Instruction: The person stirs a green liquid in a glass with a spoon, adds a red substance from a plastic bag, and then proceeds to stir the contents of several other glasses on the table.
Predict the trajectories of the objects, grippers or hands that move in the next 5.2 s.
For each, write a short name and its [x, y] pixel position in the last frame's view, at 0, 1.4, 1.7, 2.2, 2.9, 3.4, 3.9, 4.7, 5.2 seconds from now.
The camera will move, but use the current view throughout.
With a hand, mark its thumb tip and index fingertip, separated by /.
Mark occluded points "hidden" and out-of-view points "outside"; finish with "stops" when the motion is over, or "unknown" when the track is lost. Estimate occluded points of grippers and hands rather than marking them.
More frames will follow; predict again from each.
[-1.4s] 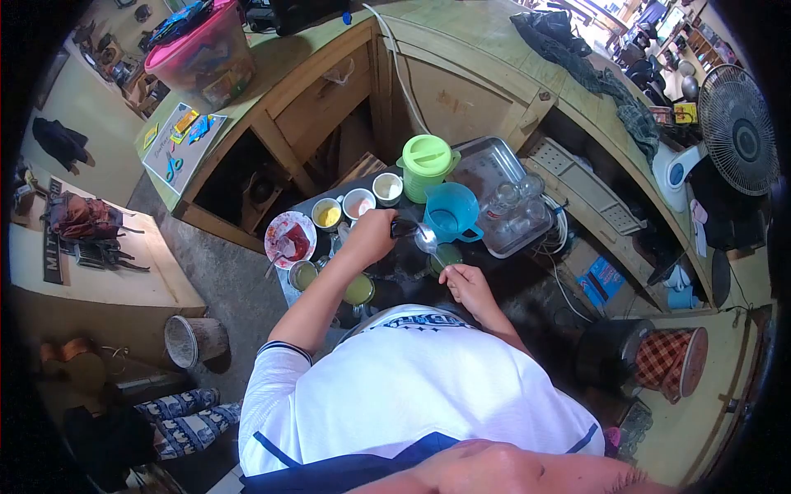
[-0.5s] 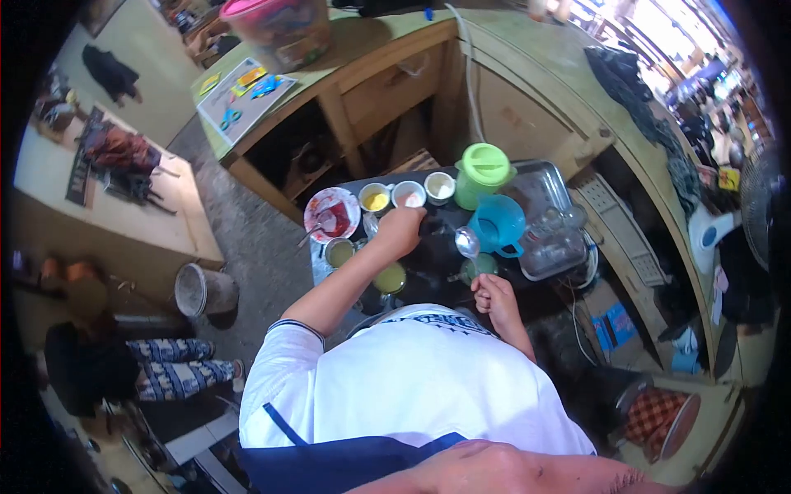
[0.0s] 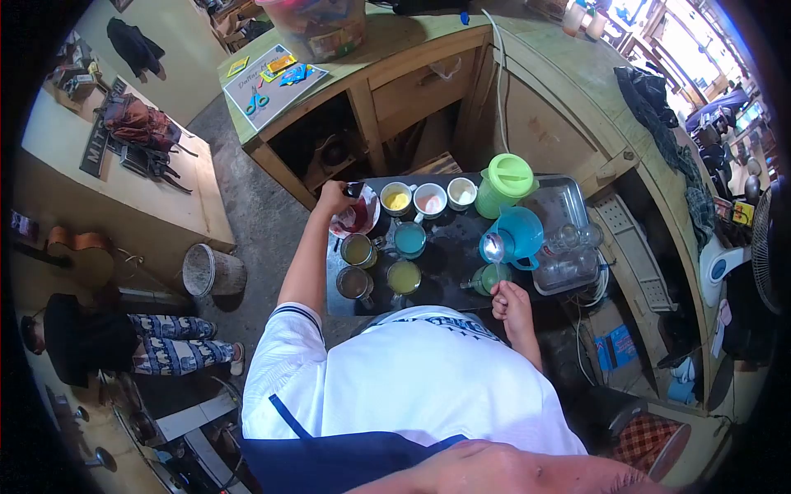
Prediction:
metal spoon: [494, 253] [501, 256] [502, 257] [504, 259] hidden hidden [498, 259] [507, 264] [522, 281]
small dark plastic packet: [353, 190] [363, 212] [363, 212] [363, 212] [363, 212] [363, 212] [363, 212] hidden hidden
plastic bag of red substance: [355, 216] [337, 183] [343, 185] [438, 232] [487, 252] [483, 249] [481, 241] [391, 192] [362, 206]
left hand: [356, 204]/[347, 188] [322, 184]/[324, 181] [324, 175]/[326, 169] [428, 211]/[442, 203] [485, 239]/[479, 235] [482, 237]/[473, 231] [479, 224]/[467, 219] [392, 175]/[383, 177] [362, 204]/[358, 193]

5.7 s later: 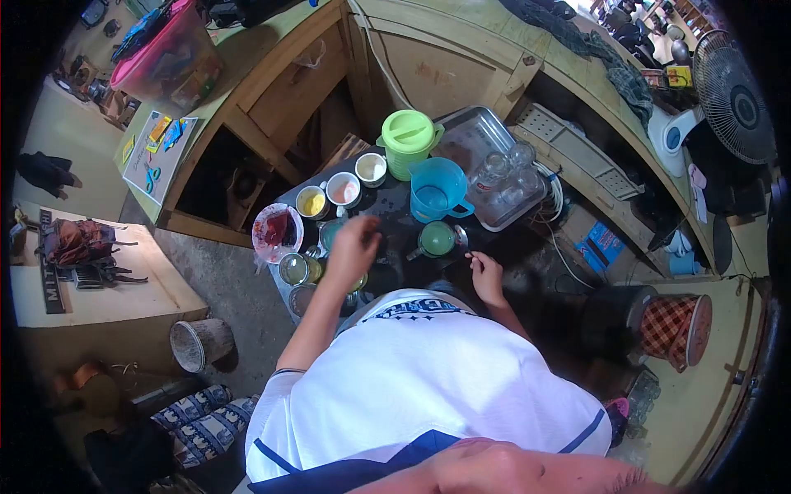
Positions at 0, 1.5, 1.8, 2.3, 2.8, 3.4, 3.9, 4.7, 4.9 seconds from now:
metal spoon: [463, 240] [457, 248] [455, 246] [454, 253] [454, 246] [451, 241] [451, 246] stops
left hand: [378, 238]/[375, 222] [422, 278]/[424, 266] [423, 278]/[423, 268] [422, 262]/[410, 232] [427, 249]/[419, 219] [431, 262]/[414, 222] stops

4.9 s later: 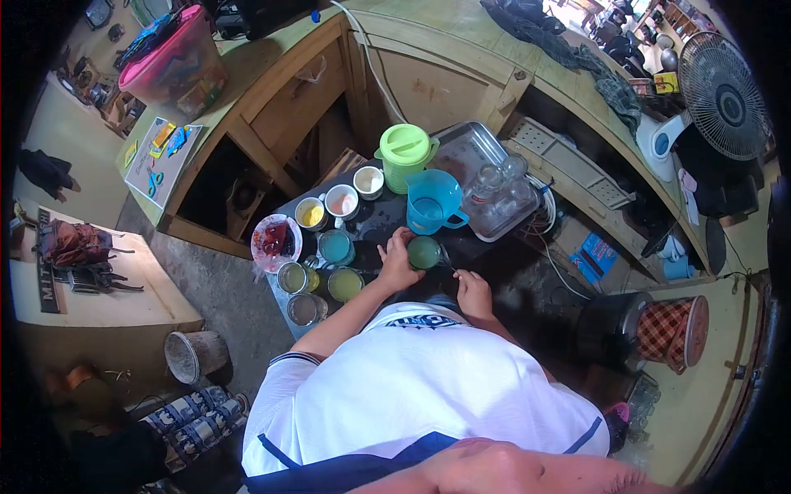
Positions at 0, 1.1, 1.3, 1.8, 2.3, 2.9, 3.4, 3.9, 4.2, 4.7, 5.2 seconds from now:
metal spoon: [447, 261] [448, 256] [449, 263] [450, 259] [448, 259] [449, 245] [428, 240] [440, 251] [446, 266] [441, 266] [441, 256]
left hand: [423, 272]/[406, 229] [426, 273]/[403, 231] [423, 273]/[404, 230] [427, 273]/[410, 231] [427, 273]/[407, 234] [398, 233]/[389, 231] [381, 241]/[382, 248] [399, 250]/[397, 230] [396, 249]/[414, 236] [394, 258]/[397, 248] [399, 271]/[395, 266]
right hand: [461, 276]/[457, 274] [460, 272]/[456, 268] [462, 280]/[457, 277] [462, 275]/[457, 273] [460, 276]/[455, 273] [450, 264]/[446, 270] [437, 259]/[436, 264] [457, 263]/[455, 263] [463, 276]/[460, 276] [457, 276]/[453, 274] [456, 271]/[453, 268]

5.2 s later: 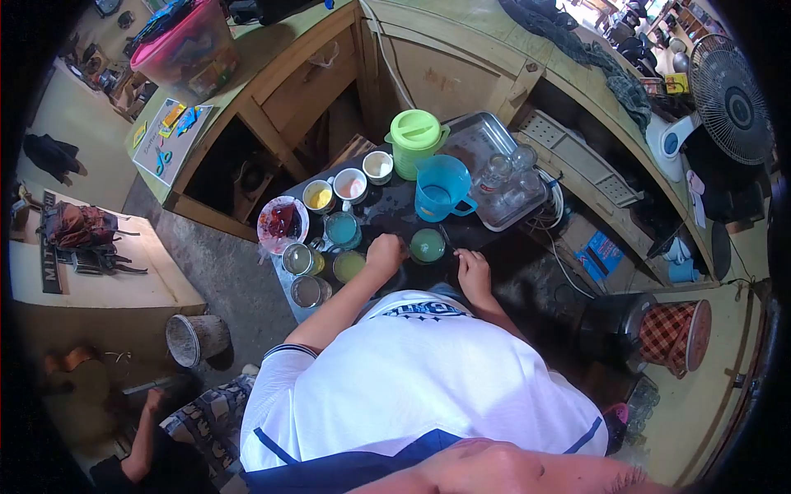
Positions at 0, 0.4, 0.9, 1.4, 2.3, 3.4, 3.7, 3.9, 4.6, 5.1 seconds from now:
metal spoon: [447, 242] [452, 246] [440, 248] [433, 260] [443, 244] [428, 242] [429, 242] [429, 241] [431, 240] hidden
right hand: [462, 258]/[459, 254] [470, 261]/[466, 251] [454, 254]/[446, 251] [459, 263]/[450, 260] [463, 245]/[461, 242] [432, 245]/[431, 243] stops

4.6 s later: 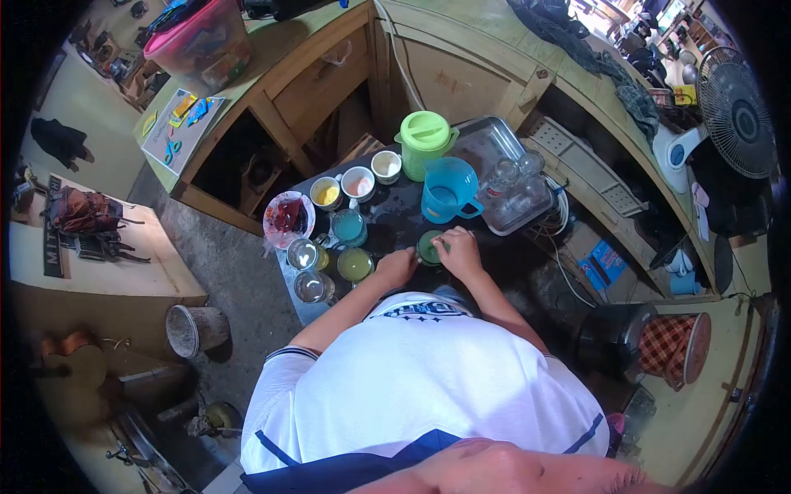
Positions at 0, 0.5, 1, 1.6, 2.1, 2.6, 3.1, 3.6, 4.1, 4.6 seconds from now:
metal spoon: [436, 241] hidden hidden hidden [438, 239] [434, 238] [430, 238] [427, 237] [419, 228] [415, 225]
glass mug of green liquid: [430, 248] [431, 247] [431, 247] [431, 247] [430, 248] [431, 248] [430, 247] [421, 242] [414, 235] [410, 232]
right hand: [437, 243]/[438, 244] [439, 240]/[441, 241] [438, 236]/[438, 235] [438, 239]/[441, 239] [438, 236]/[438, 236] [440, 240]/[439, 240] [439, 237]/[440, 236] [430, 234]/[429, 234] [421, 227]/[424, 226] [417, 224]/[418, 223]

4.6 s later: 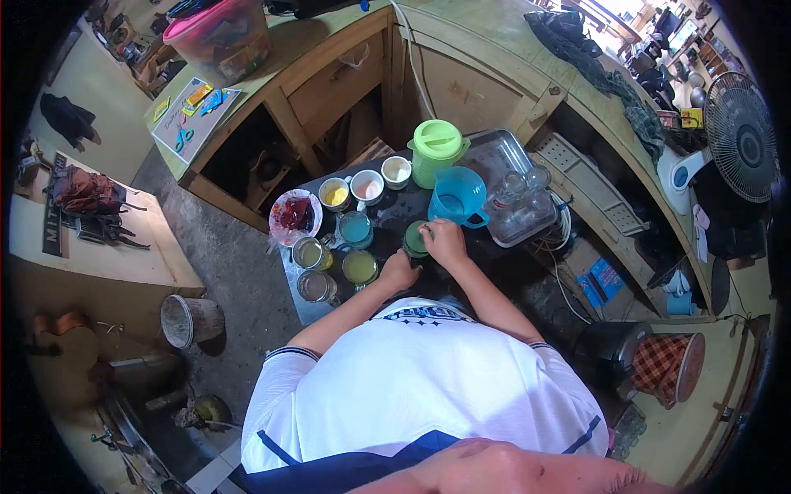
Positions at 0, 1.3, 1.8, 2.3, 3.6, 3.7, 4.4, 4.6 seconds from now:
metal spoon: [423, 231] [428, 223] [378, 260] [381, 263] [376, 257] stops
glass mug of yellow-olive liquid: [360, 267] [360, 267] [375, 263] stops
left hand: [420, 264]/[403, 256] [373, 285]/[334, 251] [386, 280]/[354, 245] stops
right hand: [424, 231]/[425, 230] [442, 228]/[440, 226] [387, 265]/[383, 261] [385, 263]/[386, 261] stops

